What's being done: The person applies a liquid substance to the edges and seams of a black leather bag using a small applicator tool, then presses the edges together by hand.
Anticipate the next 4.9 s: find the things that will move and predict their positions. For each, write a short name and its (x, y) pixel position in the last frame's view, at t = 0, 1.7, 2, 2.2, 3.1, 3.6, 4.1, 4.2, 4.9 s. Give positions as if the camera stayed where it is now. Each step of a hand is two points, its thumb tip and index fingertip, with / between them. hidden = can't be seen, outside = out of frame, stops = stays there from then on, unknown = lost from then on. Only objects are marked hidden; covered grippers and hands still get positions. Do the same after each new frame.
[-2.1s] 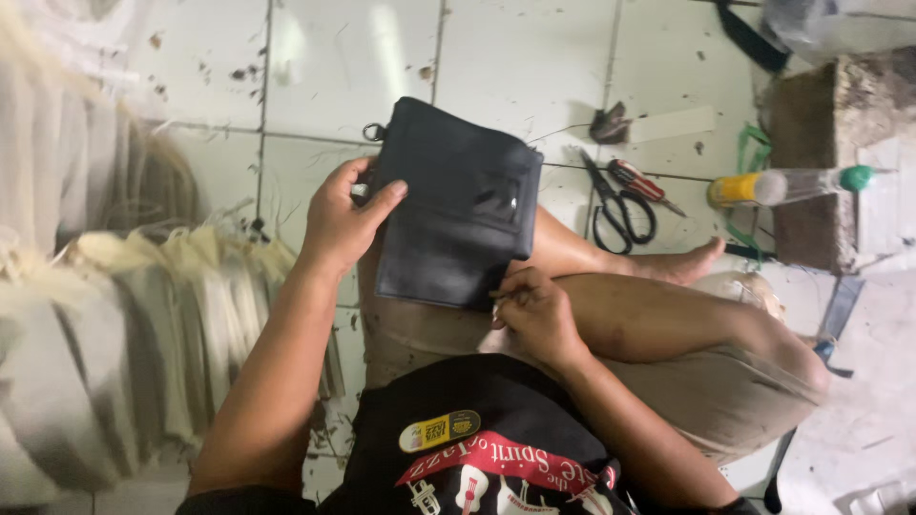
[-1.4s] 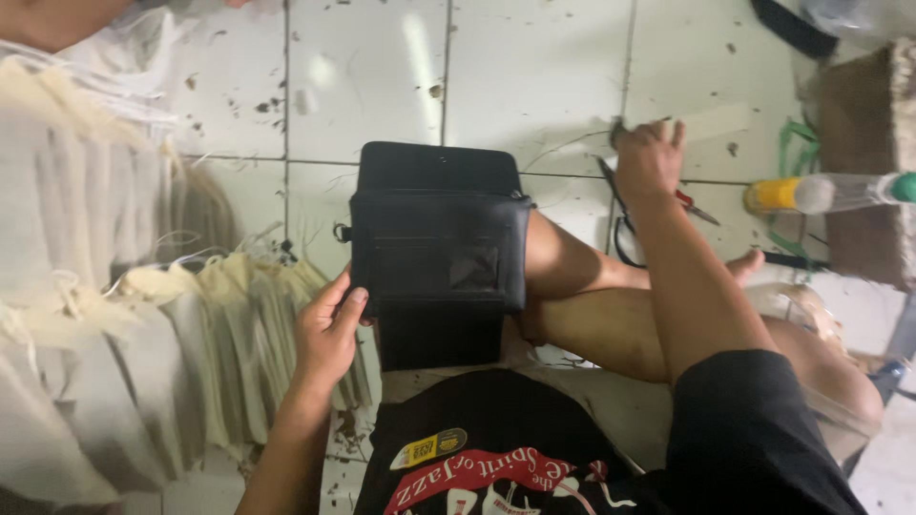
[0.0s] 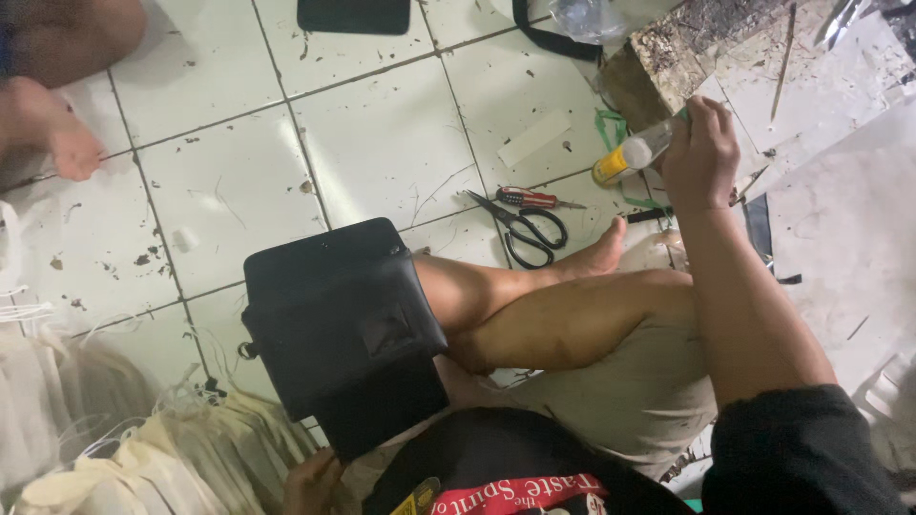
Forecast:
black leather bag: (346, 338) (346, 338) (345, 337) (354, 325) (363, 320) (361, 322) (360, 327) (359, 331) (345, 343)
small brown rag: hidden hidden hidden (507, 187) (251, 327) (178, 352) (261, 321) (209, 351) (334, 297)
left hand: (351, 467)/(355, 464) (244, 405)/(240, 383) (272, 370)/(279, 359) (291, 352)/(302, 354) (302, 350)/(335, 363) (299, 353)/(334, 373) (297, 361)/(325, 386) (289, 368)/(322, 389) (269, 400)/(295, 402)
right hand: (683, 127)/(692, 107) (687, 113)/(687, 114) (697, 118)/(692, 135) (538, 206)/(528, 184) (311, 311)/(314, 311) (264, 336)/(270, 340) (326, 311)/(330, 309) (287, 332)/(295, 331) (397, 284)/(386, 285)

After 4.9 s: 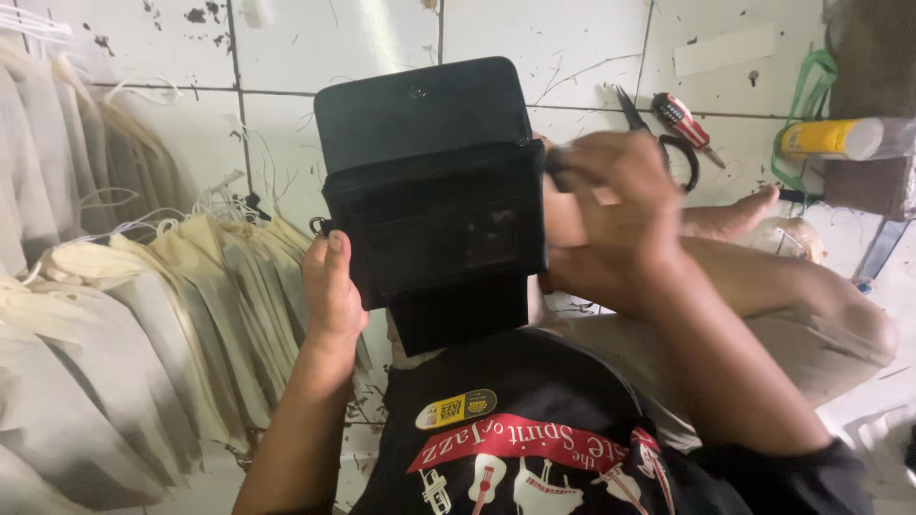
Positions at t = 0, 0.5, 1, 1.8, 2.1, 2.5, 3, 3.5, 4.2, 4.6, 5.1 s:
black leather bag: (434, 215) (434, 216) (434, 219) (438, 218) (441, 221) (444, 221) (437, 224) (455, 213) (453, 221) (469, 226) (462, 232)
small brown rag: (558, 169) (519, 190) (519, 183) (549, 274) (610, 224) (540, 164) (424, 197) (361, 248) (585, 212) (568, 257) (614, 219)
left hand: (332, 246)/(356, 258) (343, 243)/(367, 262) (340, 250)/(364, 269) (338, 268)/(362, 273) (279, 249)/(276, 232) (330, 216)/(315, 199) (340, 221)/(351, 223) (350, 217)/(374, 219) (251, 218)/(245, 193) (487, 194)/(470, 150) (383, 211)/(372, 180)
right hand: (574, 177)/(569, 173) (524, 206)/(521, 205) (535, 212)/(519, 200) (548, 296)/(539, 294) (607, 233)/(608, 220) (538, 171)/(535, 162) (443, 222)/(427, 212) (395, 250)/(375, 245) (607, 203)/(606, 202) (572, 253)/(580, 245) (627, 212)/(623, 209)

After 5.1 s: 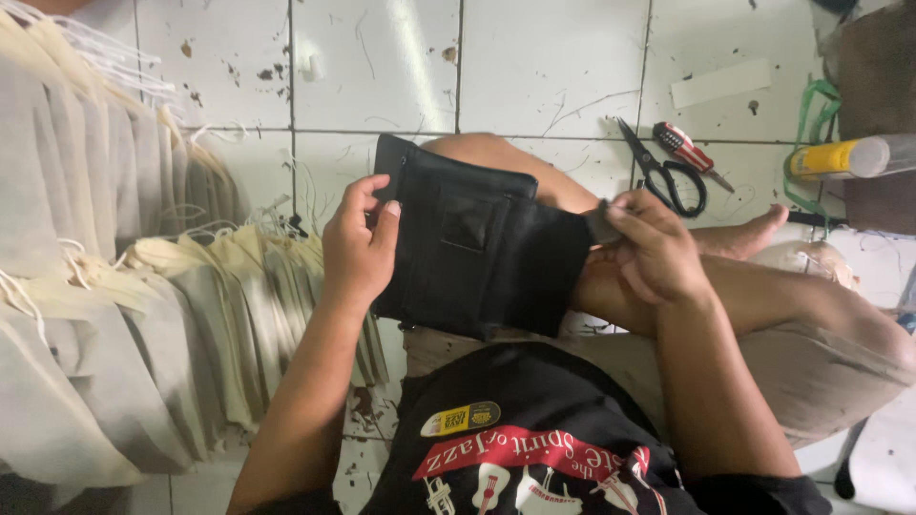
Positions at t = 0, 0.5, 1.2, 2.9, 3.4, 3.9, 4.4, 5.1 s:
black leather bag: (469, 243) (456, 233) (456, 242) (505, 205) (463, 219) (462, 206) (445, 208) (449, 233)
small brown rag: (603, 225) (486, 261) (504, 180) (630, 191) (516, 261) (598, 280) (556, 233) (587, 170)
left hand: (393, 214)/(385, 188) (454, 263)/(480, 196) (459, 244)/(455, 228) (500, 183)/(499, 163) (444, 192)/(445, 181) (410, 176)/(411, 164) (321, 181)/(322, 170) (484, 218)/(484, 147)
right hand: (613, 218)/(610, 216) (495, 276)/(503, 259) (513, 206)/(505, 201) (590, 251)/(598, 262) (529, 279)/(515, 270) (594, 284)/(584, 269) (529, 245)/(530, 242) (583, 175)/(574, 146)

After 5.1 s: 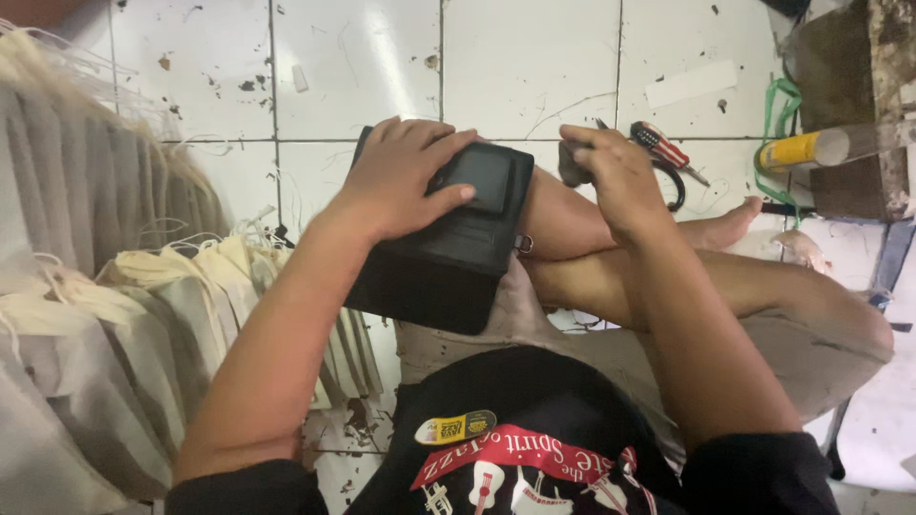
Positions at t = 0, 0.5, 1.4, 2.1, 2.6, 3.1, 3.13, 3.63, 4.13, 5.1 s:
black leather bag: (441, 229) (443, 228) (450, 222) (451, 228) (452, 225) (429, 243) (426, 244) (422, 246) (424, 246) (466, 214)
small brown rag: (574, 162) (516, 202) (510, 224) (521, 162) (517, 259) (505, 239) (506, 240) (449, 120) (522, 125) (522, 125)
left hand: (478, 209)/(474, 140) (460, 185)/(478, 136) (450, 201)/(466, 141) (449, 208)/(465, 155) (459, 235)/(476, 181) (455, 286)/(469, 283) (452, 288)/(467, 284) (440, 287)/(453, 279) (394, 258)/(340, 222) (310, 310)/(320, 303)
right hand: (571, 166)/(560, 138) (516, 209)/(517, 197) (509, 251)/(511, 250) (543, 188)/(535, 175) (533, 256)/(527, 241) (506, 241)/(492, 233) (503, 240)/(488, 233) (454, 138)/(438, 126) (487, 317)/(473, 257) (553, 272)/(553, 263)

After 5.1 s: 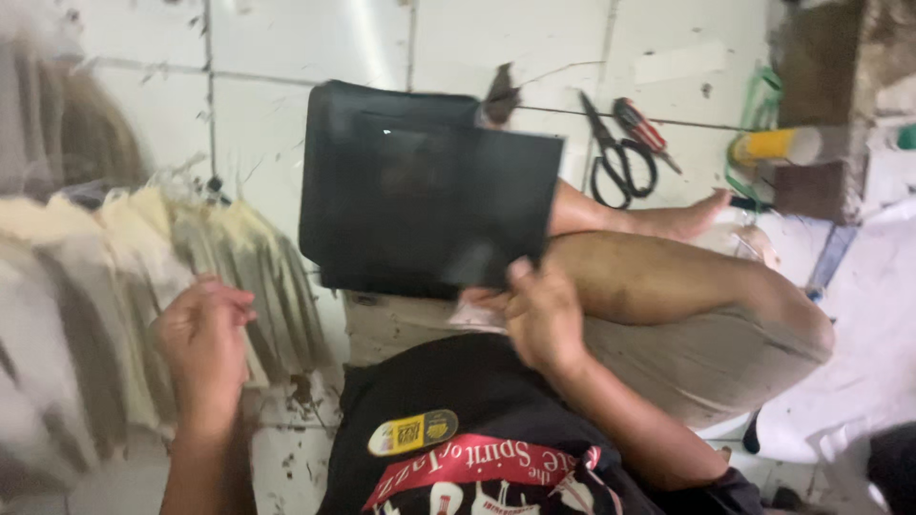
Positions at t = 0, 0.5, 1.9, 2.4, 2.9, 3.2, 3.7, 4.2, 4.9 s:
black leather bag: (426, 193) (390, 187) (367, 140) (351, 150) (352, 147) (356, 175) (362, 167) stops
small tan applicator lump: hidden hidden (466, 143) (435, 133) (448, 135) (439, 133) (441, 139) (449, 148) (461, 131)
left hand: (239, 291)/(253, 282) (455, 298)/(440, 197) (421, 267)/(454, 219) (409, 278)/(447, 227) (411, 284)/(444, 229) (435, 193)/(415, 155) (445, 198)/(419, 108) stops
right hand: (519, 265)/(518, 253) (626, 271)/(679, 261) (472, 152)/(476, 143) (445, 140)/(440, 137) (456, 142)/(451, 140) (451, 140)/(448, 136) (451, 144)/(448, 143) (462, 150)/(454, 145) (466, 150)/(463, 116)

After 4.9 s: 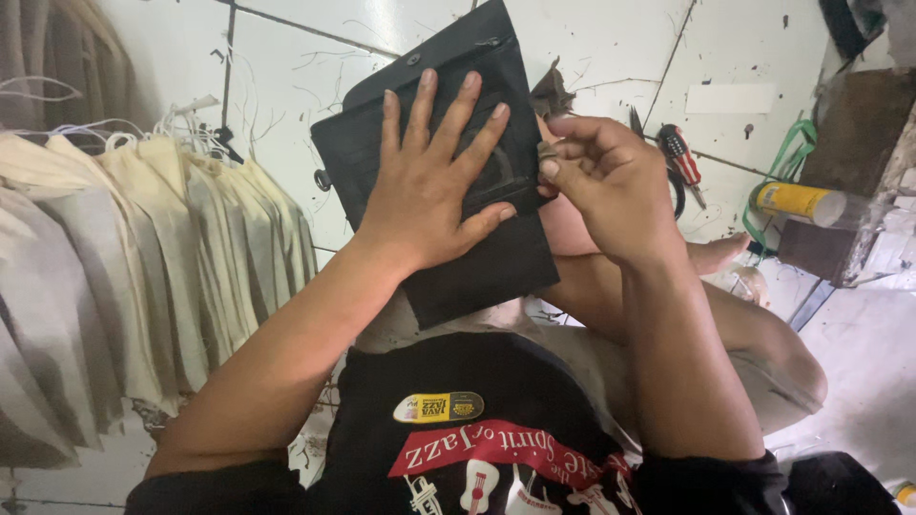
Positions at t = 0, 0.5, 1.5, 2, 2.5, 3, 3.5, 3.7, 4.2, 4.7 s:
small tan applicator lump: (547, 152) (520, 160) (544, 156) (557, 152) (525, 121) (514, 137) (527, 169) (519, 150) (524, 164) (525, 131)
left hand: (518, 218)/(507, 120) (516, 218)/(501, 116) (518, 222)/(501, 117) (517, 220)/(500, 115) (510, 205)/(492, 109) stops
right hand: (548, 173)/(552, 136) (534, 174)/(526, 168) (549, 174)/(551, 151) (561, 165)/(569, 150) (532, 132)/(532, 115) (528, 142)/(519, 140) (532, 173)/(531, 169) (530, 161)/(528, 162) (533, 165)/(533, 169) (528, 134)/(529, 138)

